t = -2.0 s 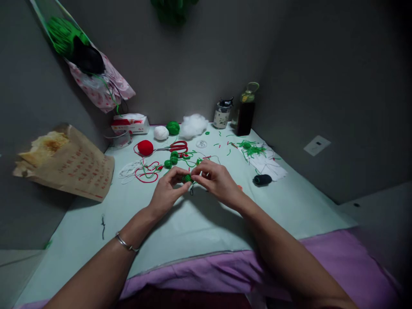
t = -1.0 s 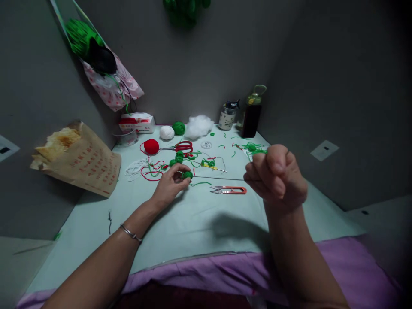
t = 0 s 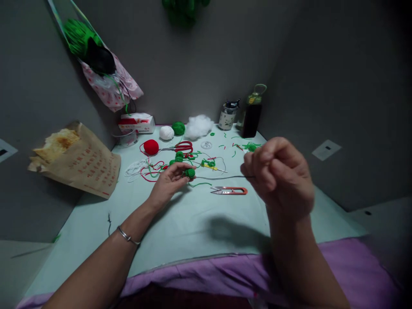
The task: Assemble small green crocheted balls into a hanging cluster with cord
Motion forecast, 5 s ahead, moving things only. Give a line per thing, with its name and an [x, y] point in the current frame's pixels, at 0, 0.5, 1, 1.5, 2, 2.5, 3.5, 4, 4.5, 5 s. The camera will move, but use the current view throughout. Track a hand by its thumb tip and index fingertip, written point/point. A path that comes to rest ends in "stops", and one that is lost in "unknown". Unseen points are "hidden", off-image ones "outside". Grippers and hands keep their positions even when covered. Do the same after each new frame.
sewing needle with dark thread: [209, 164] [202, 170] [199, 173] [198, 175] [198, 174] [198, 174] [195, 177] stops
right hand: [269, 158]/[263, 164] [207, 172]/[204, 177] [205, 173]/[203, 180] [204, 175]/[201, 183] [205, 175]/[202, 182] [204, 175]/[201, 182] [198, 178]/[198, 182] [197, 178]/[195, 181] [198, 179]/[191, 177] [200, 178]/[192, 177]

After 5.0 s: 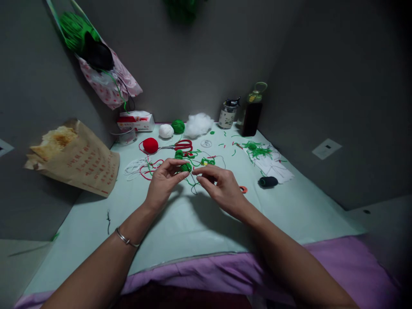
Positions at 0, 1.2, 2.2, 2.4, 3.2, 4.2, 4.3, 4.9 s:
small green crocheted ball: [187, 167] [190, 171] [196, 179] [195, 175] stops
sewing needle with dark thread: [192, 173] [195, 175] [248, 142] [210, 165] [203, 170] [204, 169] [205, 168] [203, 173]
left hand: [190, 173]/[185, 165] [194, 177]/[187, 167] [198, 185]/[198, 175] [196, 180]/[196, 171] [195, 178]/[192, 168] stops
right hand: [200, 177]/[192, 176] [197, 176]/[199, 179] [256, 137]/[255, 142] [216, 165]/[214, 167] [208, 170]/[206, 175] [209, 170]/[207, 176] [210, 169]/[208, 175] [208, 174]/[206, 180]

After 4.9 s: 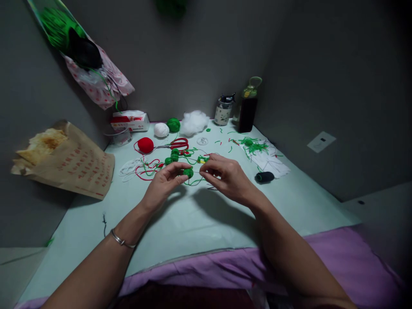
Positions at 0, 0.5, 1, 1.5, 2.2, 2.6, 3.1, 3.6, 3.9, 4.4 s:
small green crocheted ball: [188, 173] [188, 174] [186, 171] [187, 173] [187, 177] [186, 174] [189, 173] [183, 169] [180, 165] [180, 164]
sewing needle with dark thread: [198, 171] [198, 172] [195, 171] [192, 174] [213, 160] [235, 144] [233, 143] [193, 214] [186, 188] [188, 172]
left hand: [188, 176]/[190, 167] [190, 178]/[190, 169] [190, 178]/[187, 167] [191, 181]/[185, 169] [192, 181]/[190, 176] [189, 179]/[185, 171] [192, 179]/[195, 167] [188, 173]/[183, 165] [184, 169]/[178, 161] [181, 168]/[178, 162]
right hand: [203, 172]/[202, 178] [203, 173]/[202, 179] [198, 172]/[197, 177] [194, 174]/[195, 179] [191, 175]/[187, 177] [246, 152]/[248, 159] [241, 152]/[243, 157] [199, 216]/[205, 217] [188, 189]/[190, 192] [192, 174]/[191, 180]

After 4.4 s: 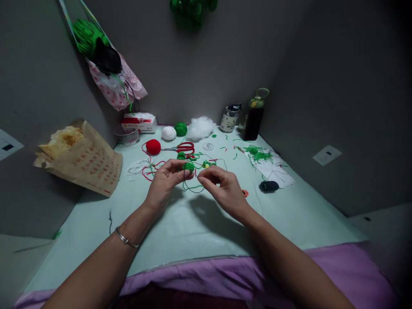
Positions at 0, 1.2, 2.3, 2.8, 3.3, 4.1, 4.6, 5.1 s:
small green crocheted ball: [189, 167] [193, 173] [202, 183] [193, 172] [191, 172] [194, 175] [194, 178] [200, 182]
sewing needle with dark thread: [196, 176] [196, 177] [234, 150] [202, 174] [198, 176] [198, 177] [215, 167] [235, 153]
left hand: [190, 171]/[186, 165] [196, 178]/[192, 172] [203, 189]/[205, 180] [194, 173]/[193, 168] [194, 174]/[190, 167] [197, 178]/[190, 172] [200, 185]/[195, 176] [202, 187]/[202, 179]
right hand: [200, 178]/[199, 183] [198, 177]/[200, 178] [236, 150]/[237, 151] [204, 175]/[203, 179] [202, 179]/[200, 183] [199, 178]/[202, 183] [200, 178]/[199, 181] [235, 150]/[236, 155]

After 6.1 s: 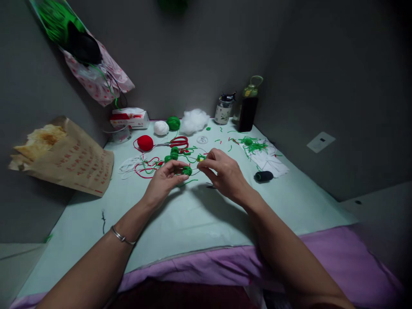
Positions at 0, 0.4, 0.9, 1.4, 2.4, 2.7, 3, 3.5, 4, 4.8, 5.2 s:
small green crocheted ball: [187, 172] [187, 171] [189, 170] [185, 175] [185, 169] [186, 170] [187, 172] [184, 171] [186, 171] [184, 175] [200, 187]
sewing needle with dark thread: [196, 168] [196, 169] [195, 170] [195, 170] [193, 169] [194, 170] [192, 173] [190, 171] [192, 172] [198, 165] [202, 161]
left hand: [190, 176]/[188, 167] [190, 176]/[190, 166] [191, 176]/[192, 165] [193, 179]/[193, 174] [189, 174]/[184, 166] [190, 175]/[186, 167] [191, 177]/[189, 168] [190, 176]/[185, 168] [192, 176]/[188, 167] [191, 179]/[190, 172] [202, 193]/[201, 187]
right hand: [202, 166]/[198, 170] [200, 168]/[196, 170] [197, 169]/[198, 170] [195, 175]/[187, 177] [196, 167]/[196, 170] [196, 169]/[196, 173] [193, 172]/[194, 175] [196, 172]/[190, 174] [194, 173]/[194, 175] [190, 174]/[188, 175] [200, 156]/[202, 160]

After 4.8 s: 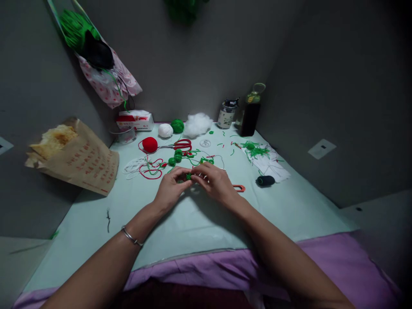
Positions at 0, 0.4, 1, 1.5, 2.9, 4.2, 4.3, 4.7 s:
small green crocheted ball: [189, 177] [204, 190] [203, 184] [185, 169] [190, 176] [194, 181] [190, 177] [187, 187]
sewing needle with dark thread: [203, 167] [207, 164] [211, 159] hidden hidden hidden hidden hidden
orange thread snips: [237, 188] [237, 188] [237, 188] [218, 187] [212, 180] [215, 188] stops
left hand: [195, 181]/[194, 175] [206, 195]/[205, 189] [204, 185]/[206, 181] [186, 167]/[188, 162] [195, 182]/[196, 162] [196, 185]/[201, 167] [193, 180]/[197, 164] [194, 175]/[194, 171]
right hand: [195, 176]/[192, 178] [205, 159]/[207, 163] [209, 159]/[212, 162] [223, 190]/[223, 187] [212, 183]/[210, 182] [201, 180]/[199, 181] [205, 171]/[206, 176] [206, 168]/[208, 173]

